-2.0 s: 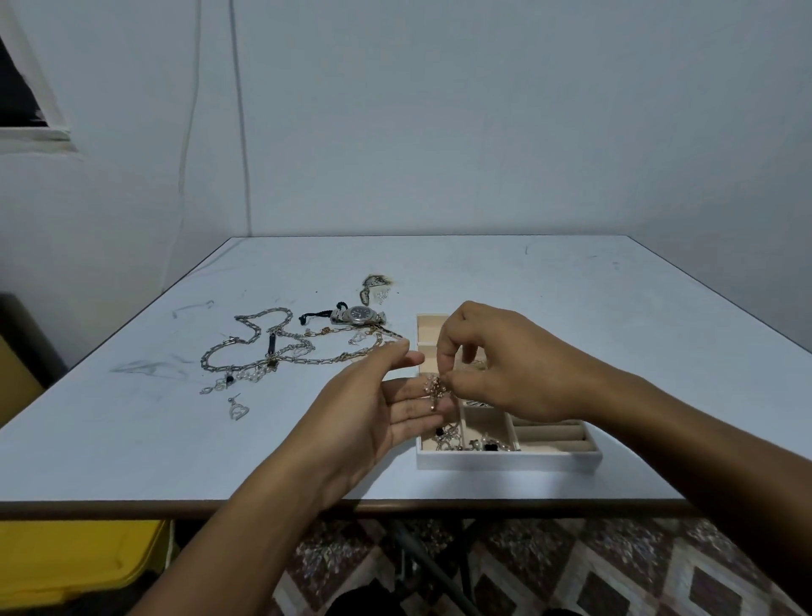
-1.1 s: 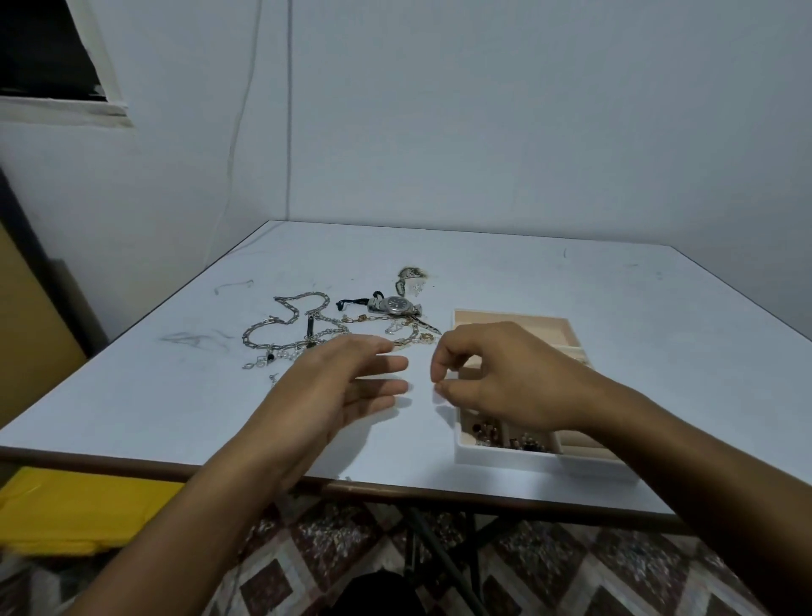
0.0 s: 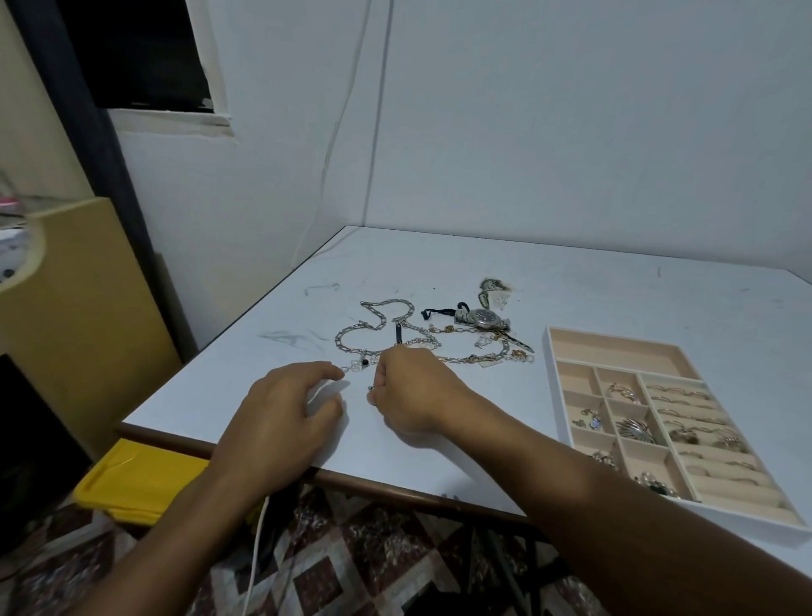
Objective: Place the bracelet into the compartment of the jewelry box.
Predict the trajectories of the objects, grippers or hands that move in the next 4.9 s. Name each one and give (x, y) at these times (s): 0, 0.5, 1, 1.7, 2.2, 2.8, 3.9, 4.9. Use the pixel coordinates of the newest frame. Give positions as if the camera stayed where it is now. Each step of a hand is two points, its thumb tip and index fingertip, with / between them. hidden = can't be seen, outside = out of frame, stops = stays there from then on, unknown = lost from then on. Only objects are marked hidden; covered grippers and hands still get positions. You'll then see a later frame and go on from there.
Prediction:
silver open heart earring: (388, 390) (395, 387) (441, 363) (569, 386) (626, 428) hidden hidden hidden
small gold dangling earring: (519, 354) (519, 354) (519, 354) (519, 354) (519, 354) (519, 354) (529, 343) (563, 344)
left hand: (337, 389)/(344, 367) (370, 342)/(379, 328) (398, 314)/(434, 328) (536, 334)/(575, 361) (599, 363)/(642, 398) (539, 386)/(547, 389) (515, 313)/(523, 311) (534, 308)/(557, 324)
right hand: (377, 386)/(385, 398) (410, 366)/(393, 374) (452, 350)/(446, 352) (570, 361)/(564, 368) (627, 407)/(629, 413) (582, 380)/(571, 375) (527, 326)/(523, 333) (562, 321)/(557, 328)

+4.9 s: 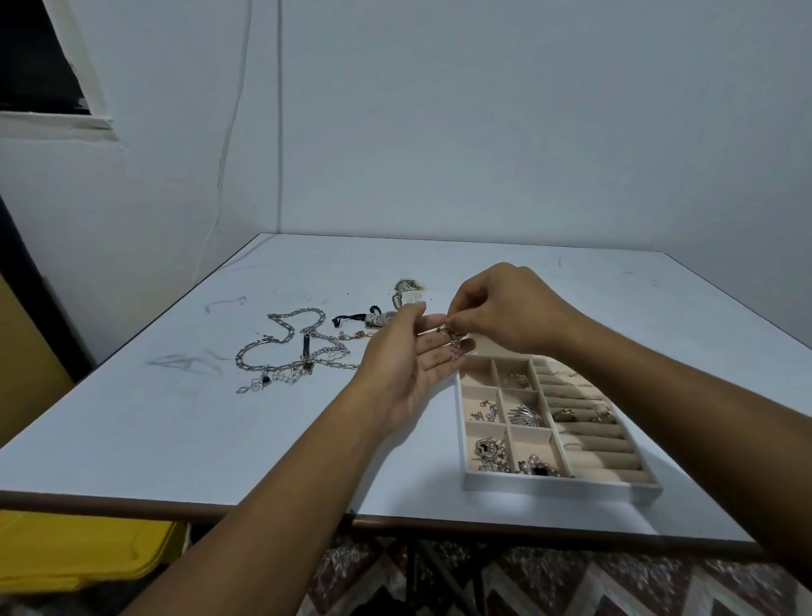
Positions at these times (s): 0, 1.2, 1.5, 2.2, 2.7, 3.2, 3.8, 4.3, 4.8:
small gold dangling earring: (455, 340) (487, 394) (485, 414) hidden hidden hidden hidden hidden hidden
silver swirl earring: hidden hidden hidden hidden hidden hidden hidden (395, 338) (418, 333)
left hand: (427, 308)/(450, 322) (459, 328)/(475, 356) (444, 328)/(460, 356) (321, 366)/(331, 376) (362, 338)/(372, 342) (374, 328)/(384, 325) (357, 327)/(360, 319) (367, 316)/(372, 311) (391, 310)/(399, 313)
right hand: (453, 319)/(449, 326) (488, 368)/(494, 380) (490, 373)/(495, 386) (403, 343)/(397, 347) (393, 341)/(395, 341) (382, 344)/(395, 345) (392, 334)/(382, 341) (394, 323)/(396, 323) (419, 325)/(417, 323)

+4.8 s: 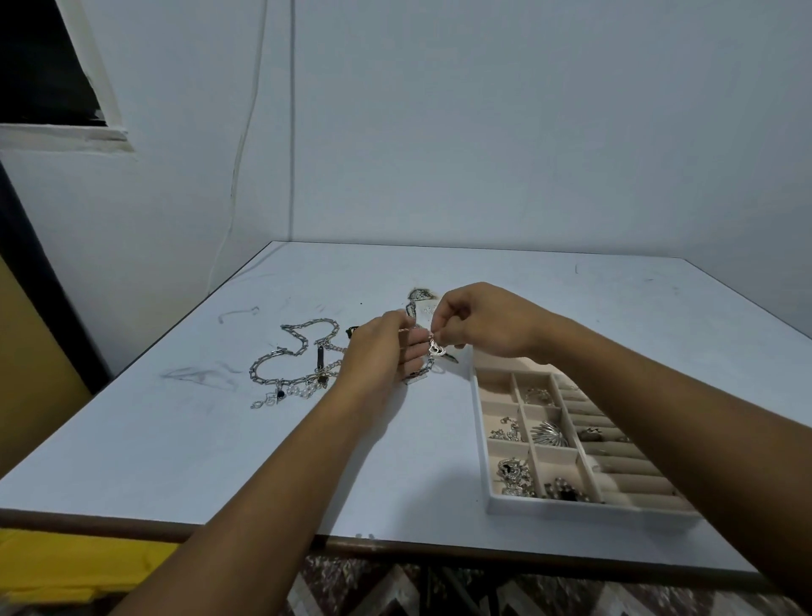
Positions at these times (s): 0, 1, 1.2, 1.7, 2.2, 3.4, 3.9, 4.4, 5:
silver swirl earring: (436, 348) (503, 419) (516, 464) hidden hidden hidden hidden hidden hidden
heart drop earring with black stone: (270, 398) (270, 398) (270, 398) (270, 398) (270, 398) (265, 369) (327, 355) (432, 359) (494, 385)
left hand: (407, 323)/(416, 327) (466, 366)/(483, 379) (471, 388)/(484, 397) (342, 423)/(358, 419) (236, 420)/(253, 408) (223, 337)/(250, 344) (294, 316)/(331, 329) (403, 319)/(443, 343) (470, 336)/(499, 368)
right hand: (437, 338)/(434, 337) (503, 407)/(499, 408) (514, 440)/(511, 442) (404, 416)/(389, 399) (280, 389)/(272, 376) (268, 354)/(264, 355) (328, 327)/(321, 328) (434, 328)/(426, 328) (501, 354)/(495, 350)

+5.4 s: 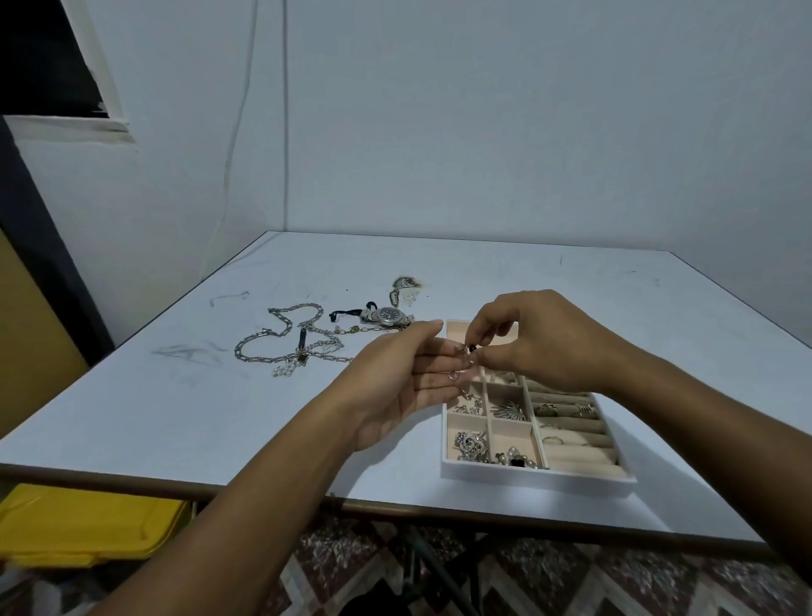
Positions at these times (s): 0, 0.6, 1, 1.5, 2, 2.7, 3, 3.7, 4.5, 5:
heart drop earring with black stone: (462, 365) hidden hidden hidden hidden (465, 402) stops
pearl strand with black charm: (289, 366) (289, 366) (289, 366) (281, 373) (292, 354) (374, 345) (419, 340) (483, 354) (515, 407) (515, 426)
left hand: (441, 324)/(464, 354) (373, 346)/(392, 357) (256, 378)/(269, 380) (253, 373)/(267, 363) (280, 312)/(294, 312) (356, 310)/(384, 320) (402, 303)/(431, 318) (467, 312)/(505, 338) (497, 347)/(539, 391) (488, 353)/(525, 393)
right hand: (472, 354)/(466, 348) (419, 368)/(411, 354) (301, 369)/(291, 353) (287, 368)/(294, 368) (296, 337)/(291, 340) (371, 305)/(372, 308) (415, 292)/(413, 293) (483, 303)/(487, 306) (528, 356)/(532, 361) (515, 376)/(517, 379)

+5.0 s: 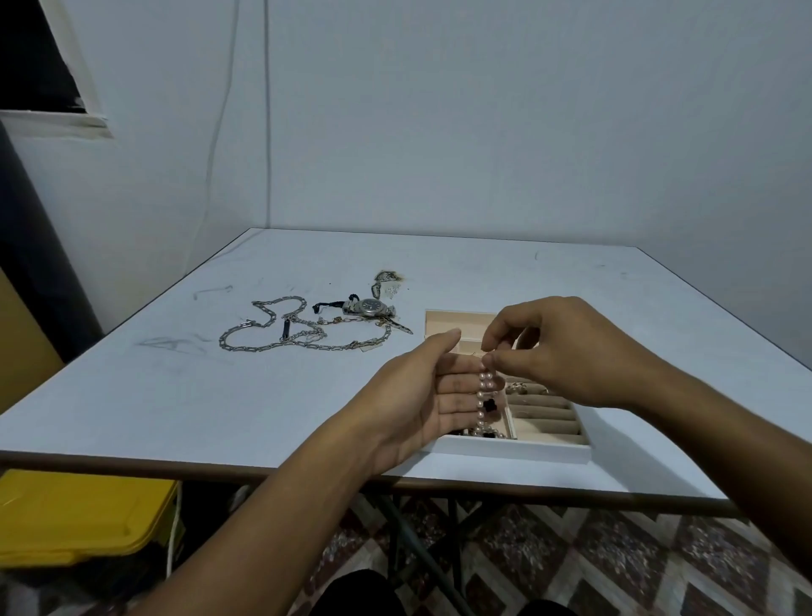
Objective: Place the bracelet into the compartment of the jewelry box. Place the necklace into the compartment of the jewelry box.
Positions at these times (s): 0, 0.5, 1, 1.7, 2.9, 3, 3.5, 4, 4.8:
pearl strand with black charm: (486, 403) (488, 432) stops
small silver hoop earring: hidden hidden hidden (304, 297) (421, 319) (439, 334) (452, 400) hidden hidden
left hand: (460, 333)/(494, 370) (385, 338)/(405, 352) (265, 355)/(276, 356) (264, 282)/(277, 281) (398, 319)/(413, 332) (417, 332)/(430, 343) (425, 386)/(438, 381) (377, 384)/(388, 370) (280, 321)/(291, 310)
right hand: (485, 354)/(486, 356) (421, 334)/(421, 338) (321, 334)/(323, 332) (310, 287)/(314, 290) (421, 317)/(425, 317) (441, 336)/(445, 333) (453, 395)/(456, 401) (441, 370)/(431, 371) (329, 321)/(331, 323)

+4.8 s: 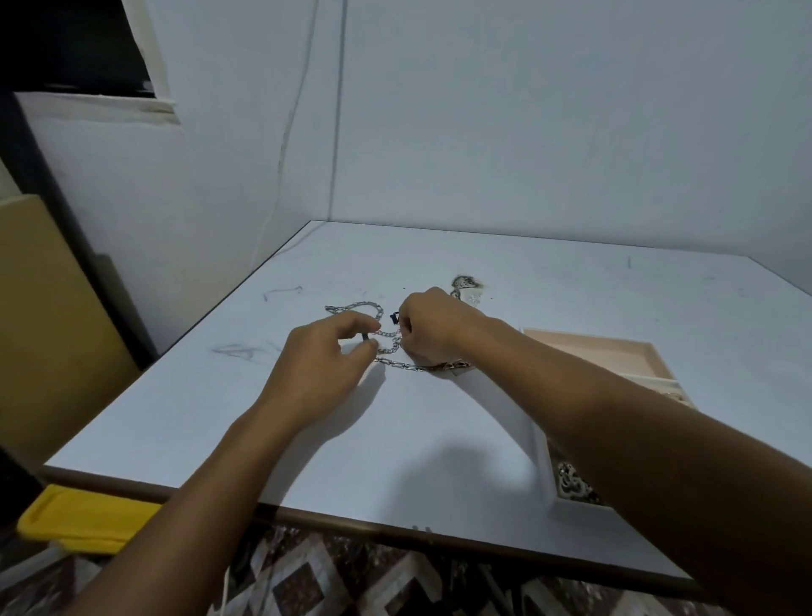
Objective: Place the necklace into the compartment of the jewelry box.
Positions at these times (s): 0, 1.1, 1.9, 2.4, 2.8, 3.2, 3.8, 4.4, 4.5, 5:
silver chain bracelet with black bar: (365, 337) (387, 308) (412, 235) (461, 229) (510, 282) (507, 326) (529, 320) (572, 368) (564, 370) (553, 381)
left hand: (372, 339)/(383, 326) (322, 275)/(341, 285) (421, 295)/(443, 292) (472, 306)/(492, 309) (475, 304)/(497, 303) (475, 280)/(496, 273) (493, 269)/(516, 264) (558, 308)/(587, 314) (554, 311)/(579, 315) (532, 318)/(558, 326)
right hand: (414, 335)/(415, 337) (386, 242)/(383, 249) (417, 141)/(411, 141) (484, 131)/(479, 130) (558, 197)/(555, 196) (598, 352)/(596, 349) (632, 381)/(630, 391) (582, 315)/(575, 314) (569, 316)/(565, 313) (537, 324)/(541, 317)

